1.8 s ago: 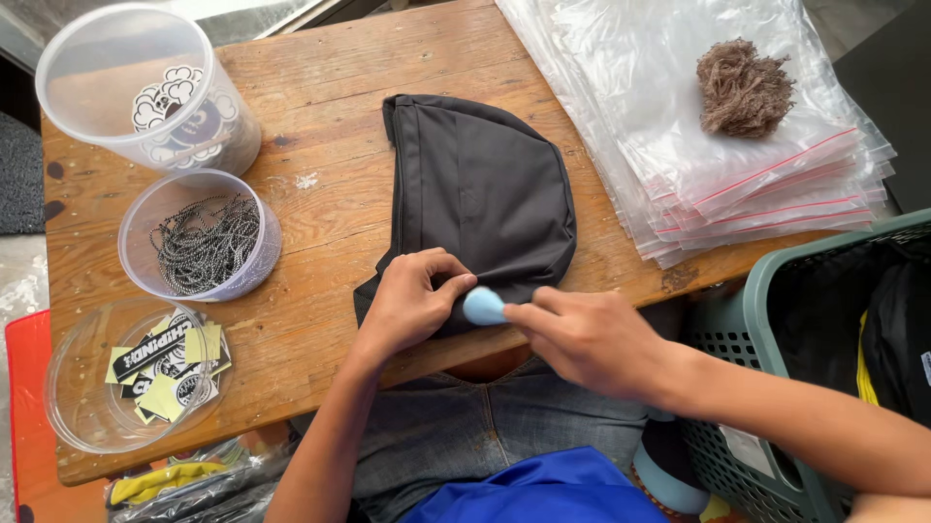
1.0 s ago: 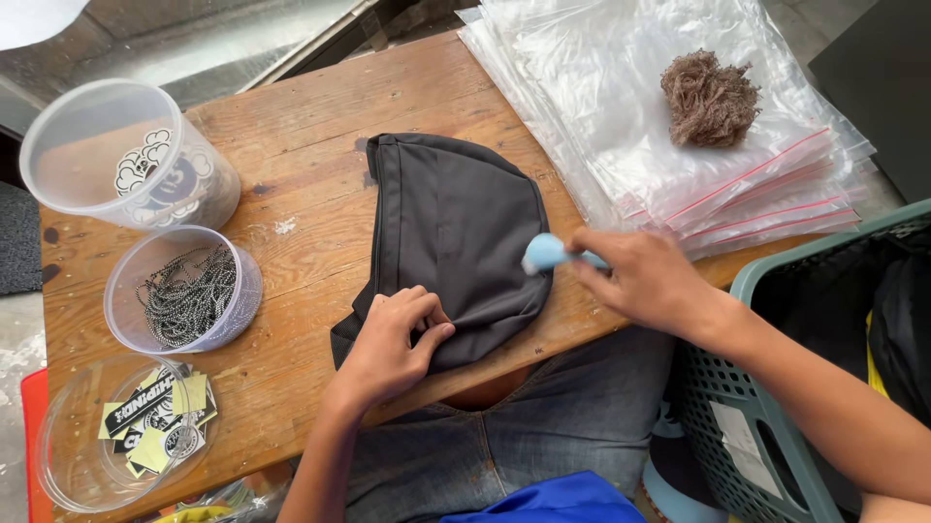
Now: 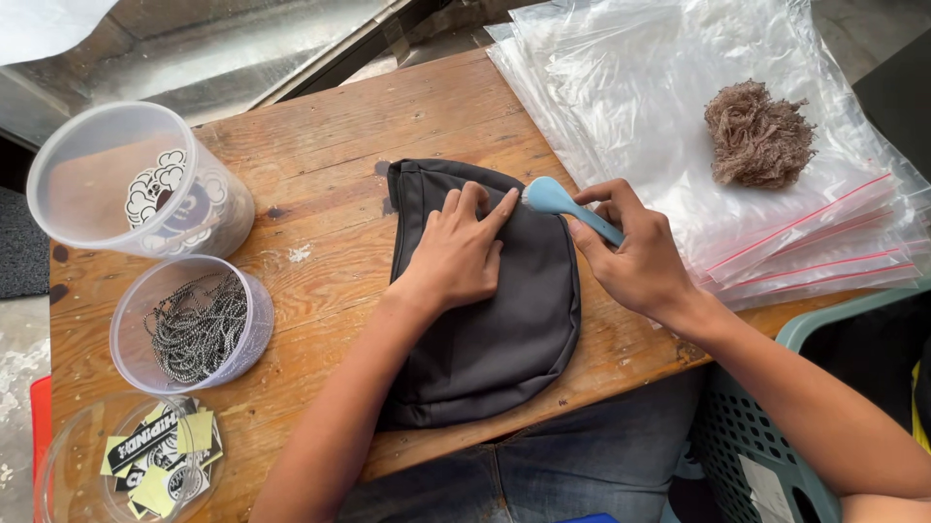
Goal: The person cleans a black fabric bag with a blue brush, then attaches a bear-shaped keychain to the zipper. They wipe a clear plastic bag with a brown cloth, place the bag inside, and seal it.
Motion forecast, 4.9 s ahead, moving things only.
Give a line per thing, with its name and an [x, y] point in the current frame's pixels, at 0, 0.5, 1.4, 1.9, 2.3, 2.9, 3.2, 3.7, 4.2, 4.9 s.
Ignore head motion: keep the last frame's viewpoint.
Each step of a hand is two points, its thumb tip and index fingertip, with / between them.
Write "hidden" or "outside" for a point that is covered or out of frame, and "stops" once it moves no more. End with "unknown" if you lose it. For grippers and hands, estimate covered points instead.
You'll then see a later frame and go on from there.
black fabric bag: [492, 302] [489, 298] [490, 301] [492, 300] [488, 302] [486, 299] [467, 292] [435, 285] [445, 290] [466, 292]
blue brush: [567, 206] [568, 205] [492, 192] [533, 218] [550, 205] [528, 221] [510, 216] [413, 293] [423, 402] [632, 359]
left hand: [494, 247]/[512, 195] [495, 250]/[518, 201] [497, 246]/[501, 229] [499, 246]/[496, 226] [497, 248]/[494, 226] [483, 253]/[489, 208] [415, 340]/[409, 294] [378, 405]/[359, 387] [387, 417]/[393, 386] [437, 417]/[434, 383]
right hand: [578, 221]/[579, 204] [578, 219]/[580, 203] [506, 199]/[495, 190] [547, 218]/[531, 214] [575, 216]/[559, 208] [545, 228]/[535, 210] [529, 236]/[519, 212] [441, 309]/[431, 303] [447, 407]/[432, 403] [658, 391]/[644, 359]

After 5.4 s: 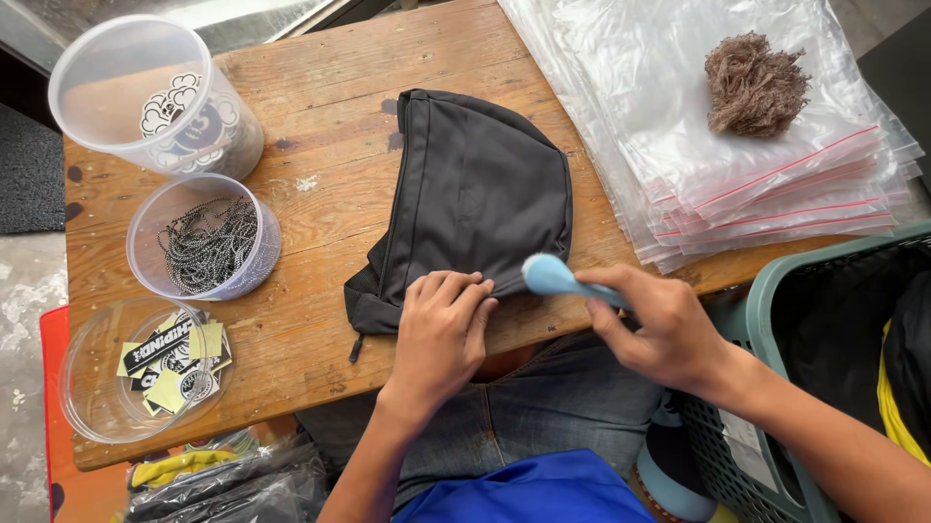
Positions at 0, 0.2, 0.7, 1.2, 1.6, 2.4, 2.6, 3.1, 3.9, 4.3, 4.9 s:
black fabric bag: [474, 206] [471, 198] [445, 206] [452, 206] [444, 203] [439, 200] [441, 196] [447, 195] stops
blue brush: [570, 282] [608, 236] [565, 242] [577, 205] [557, 230] [544, 207] [551, 195] [567, 180] [542, 222] [543, 222] [545, 248]
left hand: [494, 300]/[493, 289] [472, 297]/[478, 290] [506, 303]/[486, 282] [469, 277]/[471, 296] [457, 273]/[449, 289] [406, 288]/[399, 273] [411, 290]/[400, 272] [453, 285]/[432, 263] [438, 278]/[434, 276] [439, 288]/[428, 254] [423, 274]/[432, 276]
right hand: [587, 298]/[571, 276] [621, 259]/[614, 241] [577, 257]/[575, 243] [564, 222]/[585, 210] [558, 234]/[569, 233] [553, 228]/[554, 219] [563, 228]/[566, 215] [558, 222]/[573, 206] [552, 239]/[558, 229] [551, 240]/[555, 228] [562, 240]/[568, 241]

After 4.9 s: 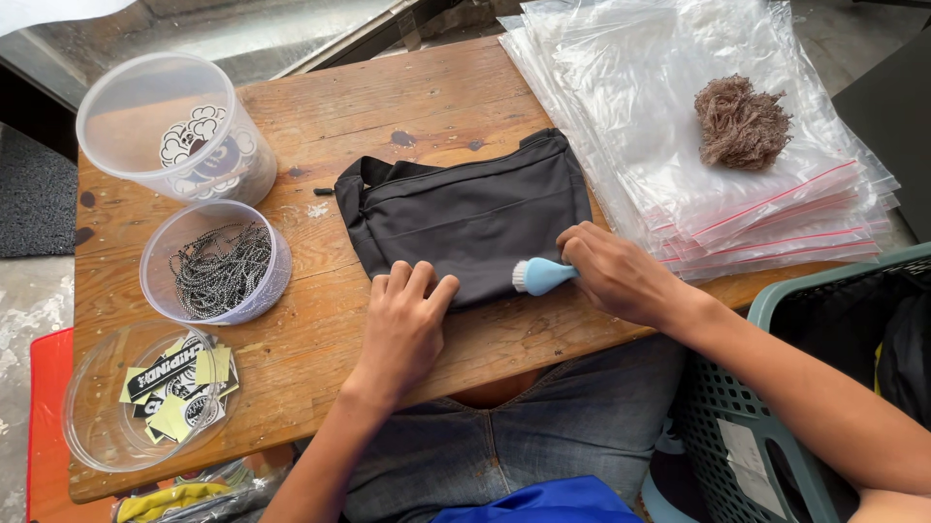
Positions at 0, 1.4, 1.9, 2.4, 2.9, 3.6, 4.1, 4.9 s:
black fabric bag: [465, 221] [482, 220] [476, 244] [482, 257] [496, 258] [396, 235] [405, 230] [413, 221]
blue brush: [553, 273] [593, 244] [630, 214] [644, 187] [644, 179] [235, 140] [503, 170] [593, 205]
left hand: [436, 298]/[445, 299] [329, 302]/[313, 250] [388, 330]/[362, 289] [423, 320]/[330, 285] [421, 327]/[410, 318] [441, 341]/[429, 321] [457, 328]/[457, 298] [421, 307]/[441, 286]
right hand: [569, 266]/[576, 266] [544, 251]/[576, 247] [555, 251]/[610, 243] [573, 243]/[623, 222] [583, 217]/[626, 212] [301, 127]/[254, 108] [518, 185]/[525, 176] [465, 274]/[436, 244]

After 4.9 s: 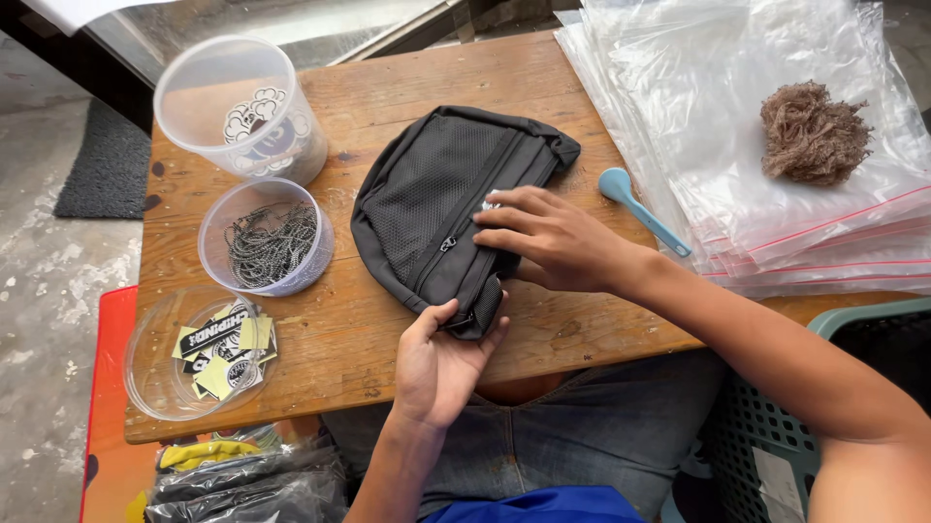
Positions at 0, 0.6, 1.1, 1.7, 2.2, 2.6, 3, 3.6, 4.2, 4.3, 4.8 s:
black fabric bag: [454, 211] [450, 208] [453, 202] [450, 197] [452, 199] [458, 203] [457, 207] [477, 224] [478, 231] stops
left hand: [455, 296]/[475, 278] [490, 327]/[440, 286] [454, 280]/[453, 284] [458, 282]/[460, 286] [460, 300]/[460, 300] [463, 315]/[446, 288] [433, 337]/[441, 310] [460, 363]/[462, 337] [249, 329]/[249, 308] [227, 316]/[224, 297] [178, 242]/[169, 232]
right hand: [500, 268]/[474, 235] [500, 258]/[494, 235] [492, 253]/[483, 252] [495, 282]/[505, 270] [486, 314]/[489, 278] [488, 313]/[488, 274] [504, 310]/[505, 292] [514, 315]/[506, 302] [282, 239]/[277, 231] [271, 240]/[267, 234] [272, 219]/[275, 212]

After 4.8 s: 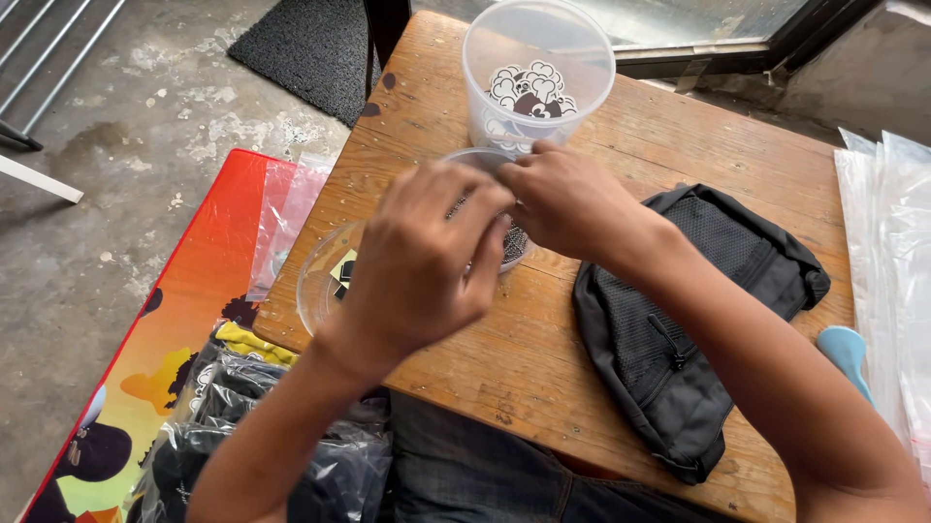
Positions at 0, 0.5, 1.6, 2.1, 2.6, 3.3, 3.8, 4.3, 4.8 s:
bear-shaped keychain tag: hidden hidden [580, 19] [794, 315] [770, 369] [774, 396] [759, 399] [755, 399] [718, 392]
metal ball chain: hidden [583, 151] hidden [855, 296] [826, 389] [828, 417] [792, 394] [811, 384] [757, 385]
left hand: [505, 220]/[503, 205] [483, 160]/[534, 88] [572, 130]/[593, 52] [791, 320]/[771, 309] [781, 393]/[743, 388] [777, 409]/[745, 413] [753, 398]/[738, 401] [745, 390]/[726, 392] [677, 376]/[703, 371]
right hand: [513, 204]/[518, 198] [587, 85]/[560, 79] outside [868, 319]/[880, 299] [832, 396]/[840, 391] [816, 406]/[820, 400] [809, 403]/[774, 388] [833, 385]/[816, 377] [775, 371]/[756, 369]

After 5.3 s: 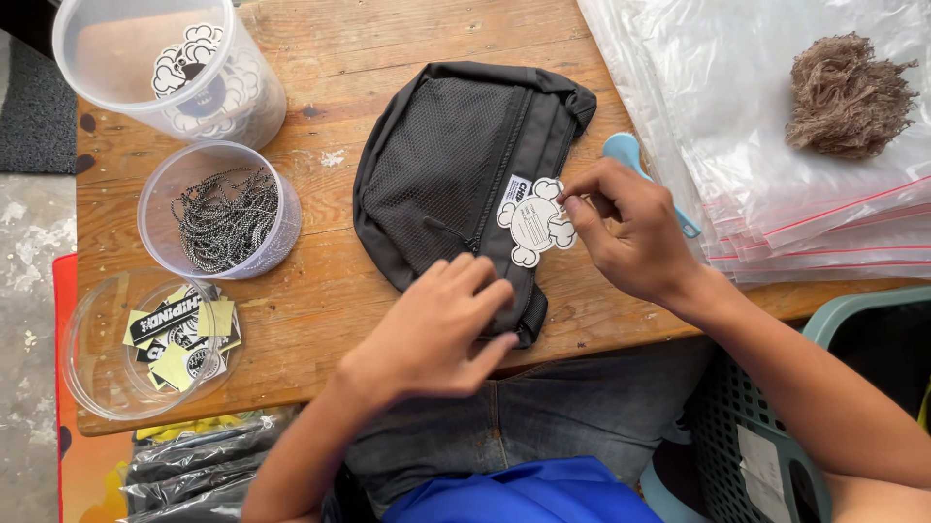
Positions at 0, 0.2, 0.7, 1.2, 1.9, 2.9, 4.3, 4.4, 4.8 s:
bear-shaped keychain tag: [535, 222] [602, 207] [557, 269] [553, 256] [557, 253] stops
metal ball chain: [567, 200] [553, 221] [517, 273] [508, 274] [511, 302] stops
left hand: [504, 344]/[503, 306] [506, 356]/[500, 330] [500, 328]/[501, 330] [501, 317]/[503, 317] [485, 295]/[481, 297] [495, 304]/[488, 301] stops
right hand: [574, 194]/[562, 197] [616, 175]/[602, 187] [531, 275]/[546, 277] [513, 274]/[508, 274] [523, 301]/[520, 300] [518, 300]/[527, 303] [519, 311]/[515, 313] [520, 311]/[516, 313] [517, 311]/[503, 294]

